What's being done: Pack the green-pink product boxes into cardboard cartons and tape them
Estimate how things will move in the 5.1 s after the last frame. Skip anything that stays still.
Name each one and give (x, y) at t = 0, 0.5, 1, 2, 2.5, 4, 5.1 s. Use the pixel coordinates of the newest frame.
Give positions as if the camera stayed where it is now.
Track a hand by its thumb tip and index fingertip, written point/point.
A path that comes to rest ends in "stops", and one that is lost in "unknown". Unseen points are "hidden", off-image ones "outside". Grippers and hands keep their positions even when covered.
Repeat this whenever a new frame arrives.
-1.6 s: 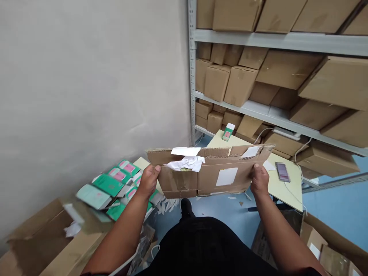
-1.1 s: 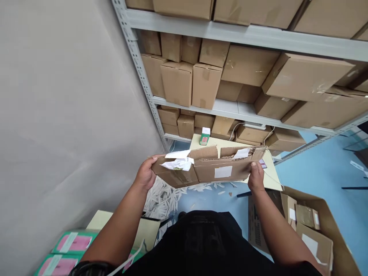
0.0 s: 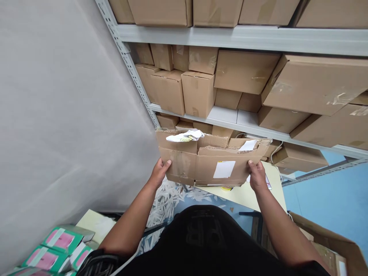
brown cardboard carton: (210, 160) (197, 159) (200, 160) (207, 164) (201, 160) (195, 165) (194, 165)
crumpled white shipping label: (185, 136) (185, 134) (193, 136) (184, 156) (180, 155) (186, 154) (194, 148)
left hand: (171, 160)/(171, 156) (162, 153)/(166, 147) (169, 154)/(174, 149) (168, 153)/(171, 152) (162, 155)/(167, 155) (173, 158)/(176, 161) (181, 143)/(179, 142)
right hand: (249, 161)/(249, 158) (234, 165)/(236, 163) (234, 167)/(236, 166) (247, 168)/(251, 167) (236, 164)/(254, 157) (227, 153)/(228, 147) (205, 190)/(203, 186)

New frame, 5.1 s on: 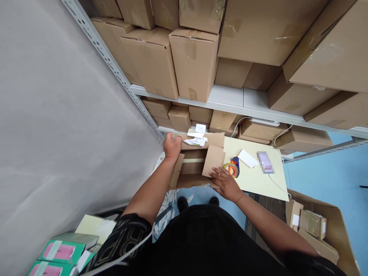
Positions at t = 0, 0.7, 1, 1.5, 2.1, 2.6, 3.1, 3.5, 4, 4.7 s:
blue-orange tape dispenser with yellow roll: (232, 167) (232, 167) (232, 167) (232, 167) (232, 167) (232, 167) (232, 167) (234, 165) (239, 170) (191, 151)
crumpled white shipping label: (195, 142) (193, 142) (196, 163) (195, 167) (203, 166) (174, 151) hidden hidden hidden hidden
left hand: (178, 136)/(176, 135) (181, 153)/(171, 134) (178, 152)/(180, 145) (182, 160)/(184, 153) (202, 168)/(207, 166) (173, 147)/(176, 145) (188, 164)/(191, 155) (184, 155)/(184, 146) (186, 156)/(190, 153) (182, 146)/(186, 151)
right hand: (212, 187)/(209, 182) (215, 173)/(215, 173) (215, 165)/(219, 166) (213, 165)/(221, 157) (211, 163)/(213, 154) (212, 163)/(216, 155) (212, 163)/(215, 155) (233, 165)/(237, 159) (243, 171)/(245, 168) (200, 155)/(197, 142)

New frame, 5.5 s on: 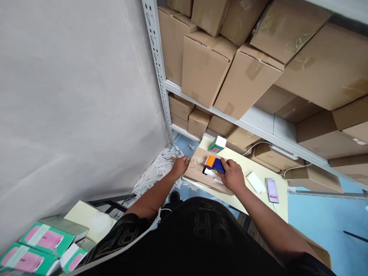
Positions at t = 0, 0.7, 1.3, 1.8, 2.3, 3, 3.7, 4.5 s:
brown cardboard carton: (207, 172) (214, 169) (216, 170) (215, 168) (210, 168) (215, 170) (215, 183) (222, 185)
blue-orange tape dispenser with yellow roll: (214, 166) (212, 164) (256, 184) (236, 196) (242, 198) (251, 200) stops
left hand: (188, 158)/(190, 161) (203, 169)/(204, 156) (203, 168)/(203, 154) (202, 167)/(203, 153) (182, 160)/(187, 158) (187, 178)/(188, 169) (193, 170)/(193, 170) (194, 185)/(196, 173)
right hand: (223, 171)/(221, 158) (220, 171)/(219, 157) (261, 190)/(258, 177) (241, 195)/(238, 187) unknown

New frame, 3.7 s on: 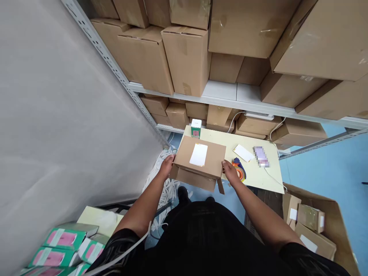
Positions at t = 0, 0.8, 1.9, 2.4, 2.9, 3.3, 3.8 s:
brown cardboard carton: (198, 163) (201, 161) (206, 165) (192, 181) (147, 256) outside outside
left hand: (173, 155)/(177, 156) (171, 166)/(175, 157) (172, 176)/(178, 171) (148, 215)/(146, 212) outside outside outside
right hand: (223, 162)/(221, 162) (233, 167)/(226, 166) (225, 175)/(225, 169) unknown

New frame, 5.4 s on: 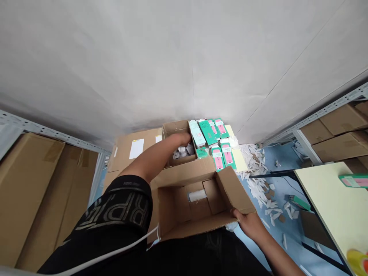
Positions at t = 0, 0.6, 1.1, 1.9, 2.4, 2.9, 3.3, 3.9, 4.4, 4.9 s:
brown cardboard carton: (195, 199) (188, 202) (187, 201) (306, 228) outside outside stops
green-pink product box: (354, 181) (354, 181) (354, 181) (354, 181) (354, 181) (354, 181) outside (349, 163) (361, 167) (351, 171)
bunch of white packing paper: (184, 150) (187, 187) (234, 206) (296, 230) (354, 216) (363, 199) (366, 198) stops
left hand: (192, 145)/(193, 142) (182, 195)/(184, 194) unknown
right hand: (233, 209)/(229, 204) (228, 212)/(226, 214) (228, 212)/(225, 211) (341, 265)/(327, 251) outside outside outside outside outside outside

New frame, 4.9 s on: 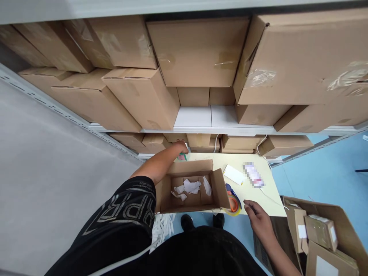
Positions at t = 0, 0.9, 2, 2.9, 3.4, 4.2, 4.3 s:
brown cardboard carton: (191, 188) (191, 188) (191, 188) (193, 193) (196, 198) (176, 264) outside
green-pink product box: (184, 153) (173, 150) (191, 192) (187, 204) (192, 201) outside outside
bunch of white packing paper: (191, 188) (191, 188) (191, 188) (191, 188) (199, 189) (169, 241) (155, 273)
left hand: (187, 156)/(184, 144) (169, 149)/(166, 143) unknown
right hand: (245, 204)/(243, 202) (238, 198)/(236, 196) (203, 186)/(203, 183) (217, 198)/(217, 188) (221, 196)/(223, 189) (195, 224)/(189, 215) (184, 246)/(179, 233)

